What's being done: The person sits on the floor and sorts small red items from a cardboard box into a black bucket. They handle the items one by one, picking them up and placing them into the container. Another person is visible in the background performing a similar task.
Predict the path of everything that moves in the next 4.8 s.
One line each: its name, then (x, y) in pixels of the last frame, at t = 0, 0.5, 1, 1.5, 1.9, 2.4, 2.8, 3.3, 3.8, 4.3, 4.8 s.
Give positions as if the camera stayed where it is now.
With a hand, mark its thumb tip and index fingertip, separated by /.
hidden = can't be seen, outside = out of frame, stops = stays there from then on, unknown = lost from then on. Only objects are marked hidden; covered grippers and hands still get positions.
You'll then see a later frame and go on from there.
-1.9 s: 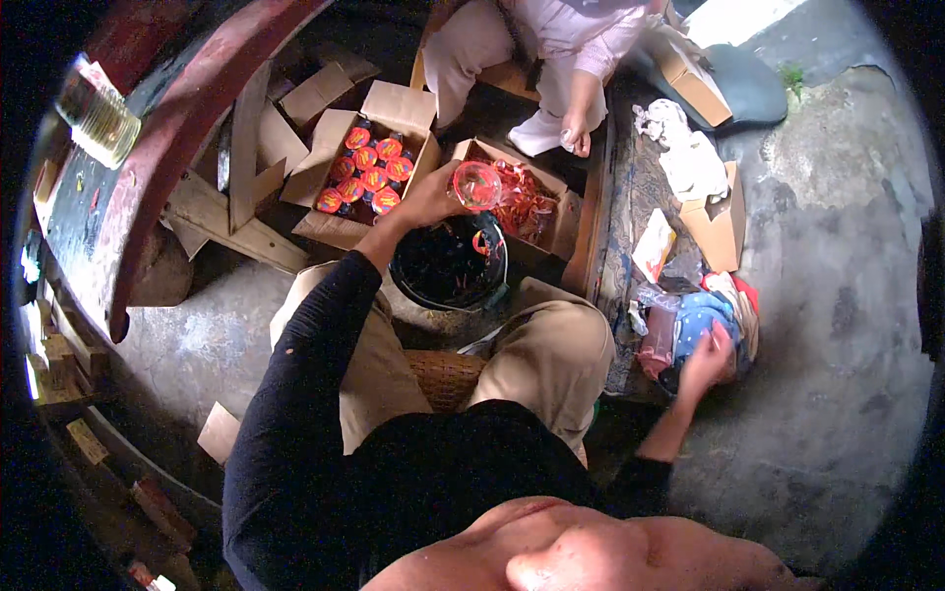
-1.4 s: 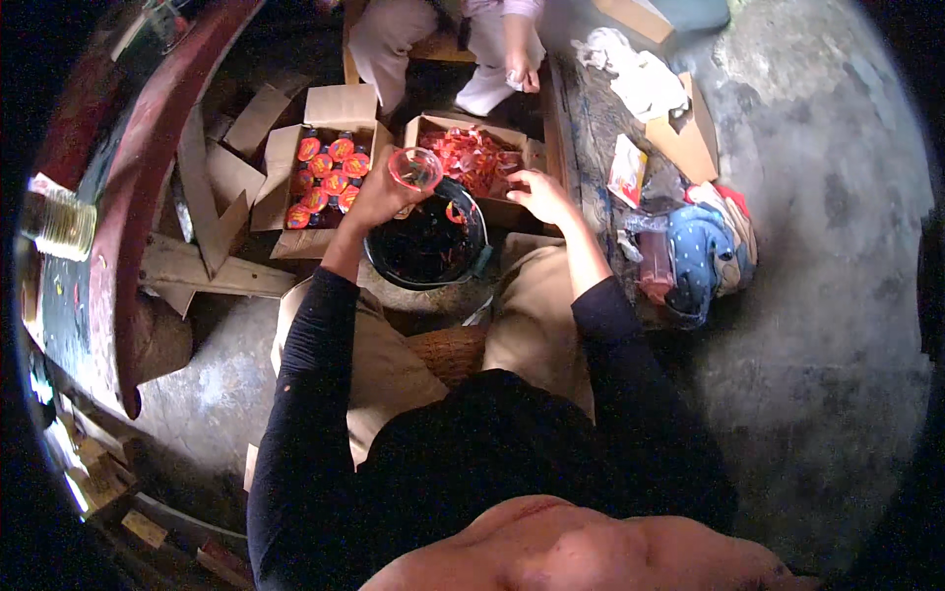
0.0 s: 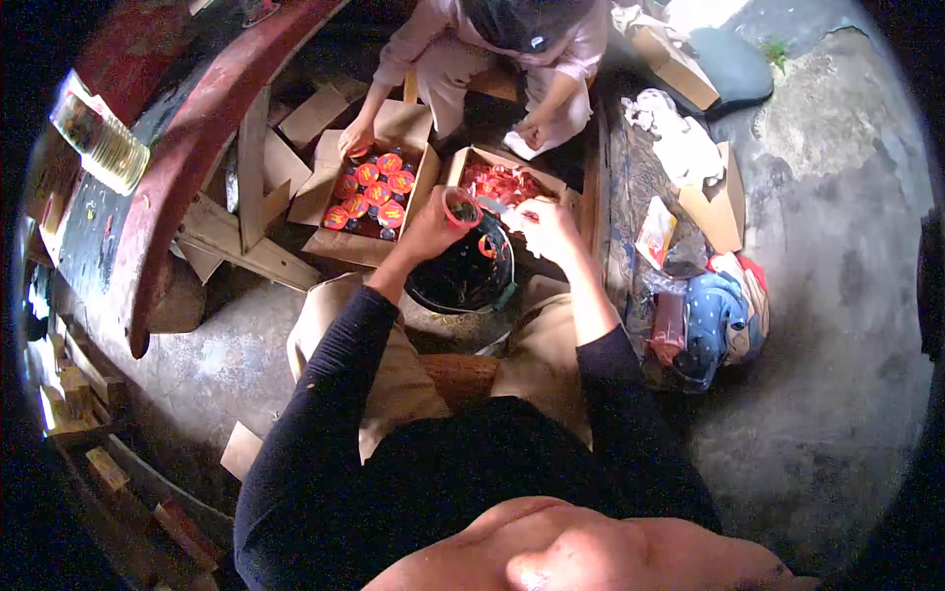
clear printed plastic cup with red rim: (458, 211) (442, 200) (442, 209) (458, 227) (458, 226) (452, 203) (438, 197) (445, 213) (446, 212) (462, 213) (466, 222)
small blade with white wrapped handle: (505, 210) (486, 204) (486, 209) (487, 201) (489, 204) (489, 199) (477, 212) (475, 215) (486, 203) stops
left hand: (472, 227)/(458, 193) (459, 209)/(442, 180) (463, 214)/(451, 190) (476, 228)/(471, 208) (475, 229)/(468, 205) (467, 217)/(445, 172) (453, 205)/(438, 168) (458, 226)/(447, 192) (458, 203)/(438, 173) (460, 215)/(462, 202) (464, 211)/(462, 204)
right hand: (518, 221)/(516, 218) (501, 214)/(502, 206) (494, 220)/(496, 213) (499, 215)/(503, 210) (496, 217)/(500, 211) (498, 216)/(503, 209) (491, 224)/(489, 214) (487, 226)/(480, 217) (492, 221)/(497, 215) (495, 219)/(502, 212) (491, 225)/(496, 214)

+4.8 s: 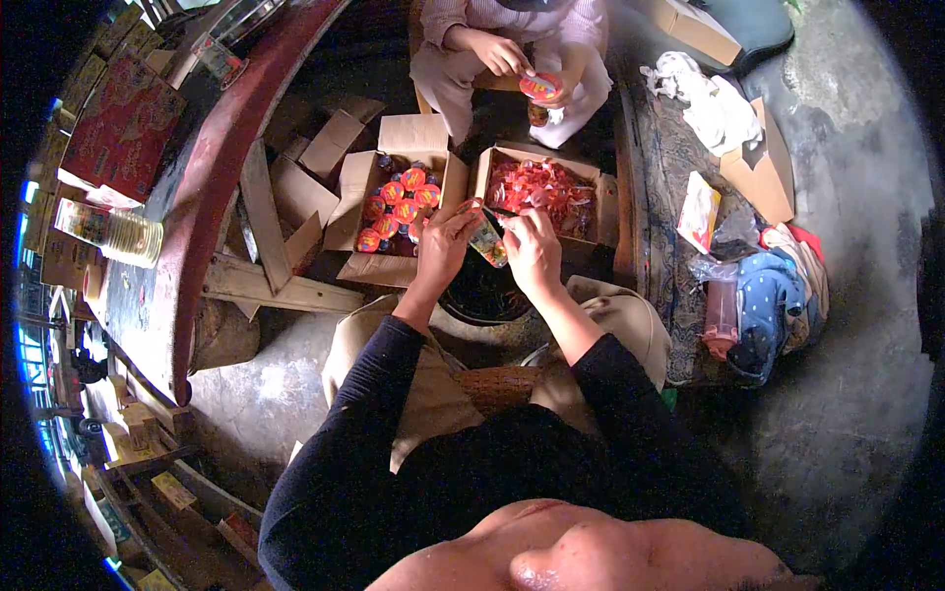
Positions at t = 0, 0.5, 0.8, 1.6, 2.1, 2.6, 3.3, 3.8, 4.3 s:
left hand: (479, 223)/(477, 216) (484, 226)/(484, 216) (487, 235)/(486, 229) (475, 228)/(471, 220) (486, 239)/(483, 235) (479, 229)/(477, 216) (481, 231)/(480, 226) (492, 240)/(492, 235) (484, 227)/(484, 218)

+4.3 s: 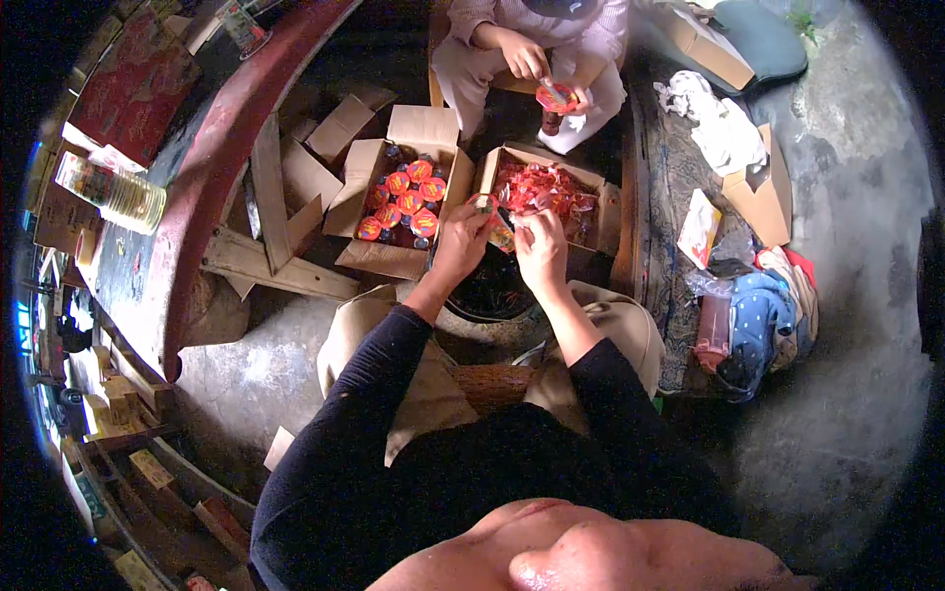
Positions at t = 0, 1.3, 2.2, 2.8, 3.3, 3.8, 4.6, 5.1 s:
clear printed plastic cup with red rim: (495, 223) (499, 228) (506, 243) (505, 235) (501, 234) (466, 211) (390, 162) (207, 145)
small blade with white wrapped handle: (511, 214) (518, 213) (532, 214) (525, 210) (516, 204) (517, 205) (528, 223) (514, 215)
left hand: (492, 223)/(493, 214) (496, 228)/(497, 218) (487, 228)/(487, 225) (476, 223)/(481, 217) (502, 247)/(497, 227) (468, 215)/(473, 205) (408, 175)/(388, 151) unknown

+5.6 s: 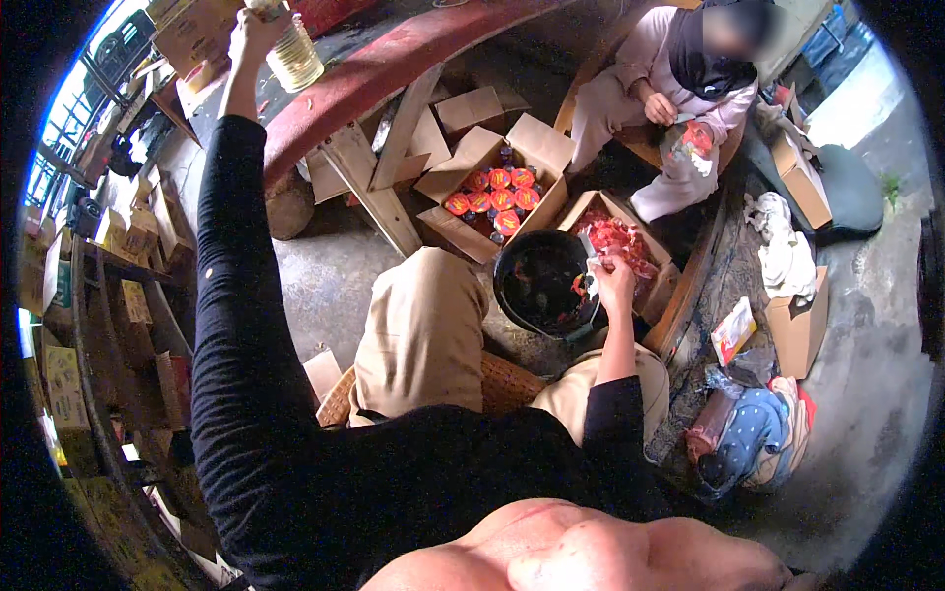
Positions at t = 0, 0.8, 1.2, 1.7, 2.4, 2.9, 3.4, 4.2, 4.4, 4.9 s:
small blade with white wrapped handle: (591, 253) (587, 252) (595, 270) (603, 279) (591, 281) (602, 268) (590, 241) (605, 239) (599, 250) (587, 252)
drink cup with red-orange lid: (506, 222) (506, 222) (506, 222) (506, 222) (505, 222) (541, 195) (580, 245) (585, 243) (573, 235) (568, 241)
left hand: (284, 11)/(252, 20) (268, 14)/(243, 25) (436, 44)/(430, 26) (505, 217)/(499, 206) (488, 233)/(485, 234) (522, 201)/(522, 196) (569, 240)/(571, 236) (578, 270)/(587, 249) (569, 263)/(572, 235) (556, 263)/(558, 237)
right hand: (593, 264)/(598, 261) (587, 263)/(593, 260) (604, 280)/(608, 278) (606, 286)/(612, 285) (599, 289)/(604, 288) (607, 272)/(612, 269) (592, 256)/(591, 249) (603, 255)/(602, 249) (612, 259)/(614, 252) (594, 257)/(594, 253)

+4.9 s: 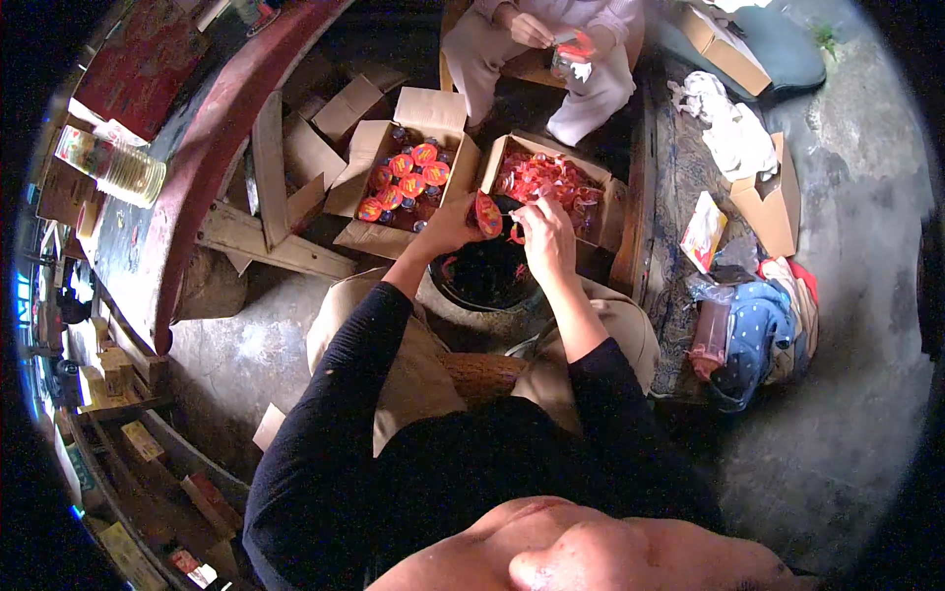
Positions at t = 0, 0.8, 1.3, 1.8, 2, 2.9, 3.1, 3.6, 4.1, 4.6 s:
small blade with white wrapped handle: (514, 214) (507, 213) (507, 215) (509, 224) (507, 225) (522, 227) (531, 225) stops
drink cup with red-orange lid: (483, 217) (477, 219) (476, 221) (477, 225) (473, 227) (469, 241) (474, 247) (469, 248) (465, 264) (465, 257)
left hand: (490, 233)/(483, 205) (489, 236)/(471, 207) (496, 234)/(475, 204) (501, 237)/(476, 211) (499, 238)/(474, 212) (480, 260)/(472, 245) (479, 268)/(467, 247) (470, 271)/(456, 248) (466, 275)/(460, 263) (468, 266)/(461, 251)
right hand: (524, 217)/(522, 213) (525, 217)/(526, 214) (517, 222)/(519, 223) (516, 226)/(519, 227) (515, 228)/(517, 231) (538, 228)/(538, 229) (548, 226)/(549, 228) (538, 226)/(543, 227) stops

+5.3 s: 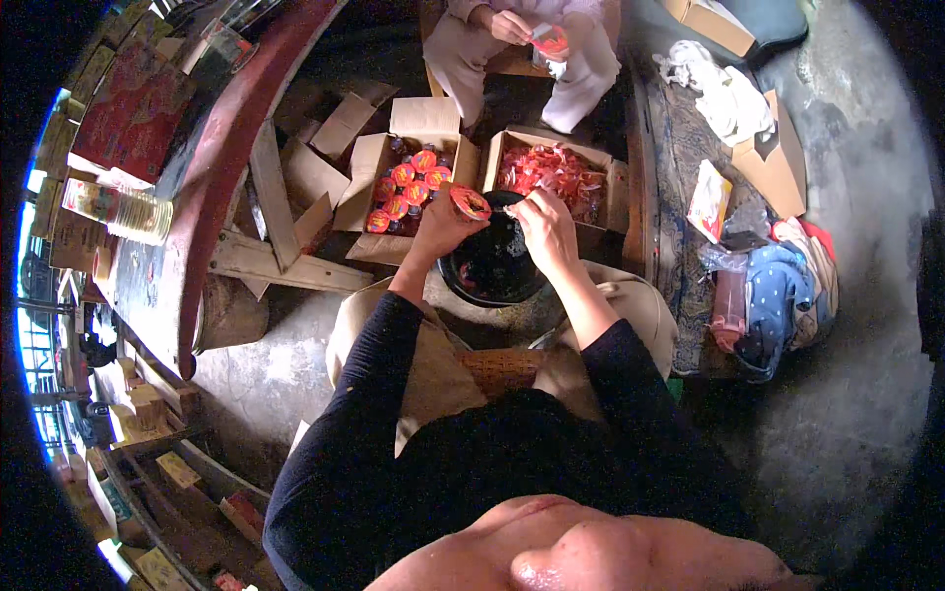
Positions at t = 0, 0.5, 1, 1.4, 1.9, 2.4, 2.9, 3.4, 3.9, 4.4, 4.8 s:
left hand: (489, 223)/(460, 191) (483, 234)/(478, 208) (480, 222)/(465, 196) (483, 223)/(479, 202) (479, 223)/(473, 199) (472, 214)/(467, 189) (476, 215)/(469, 199) (485, 227)/(477, 209) (483, 217)/(475, 203) (475, 221)/(470, 215) (472, 224)/(466, 211)

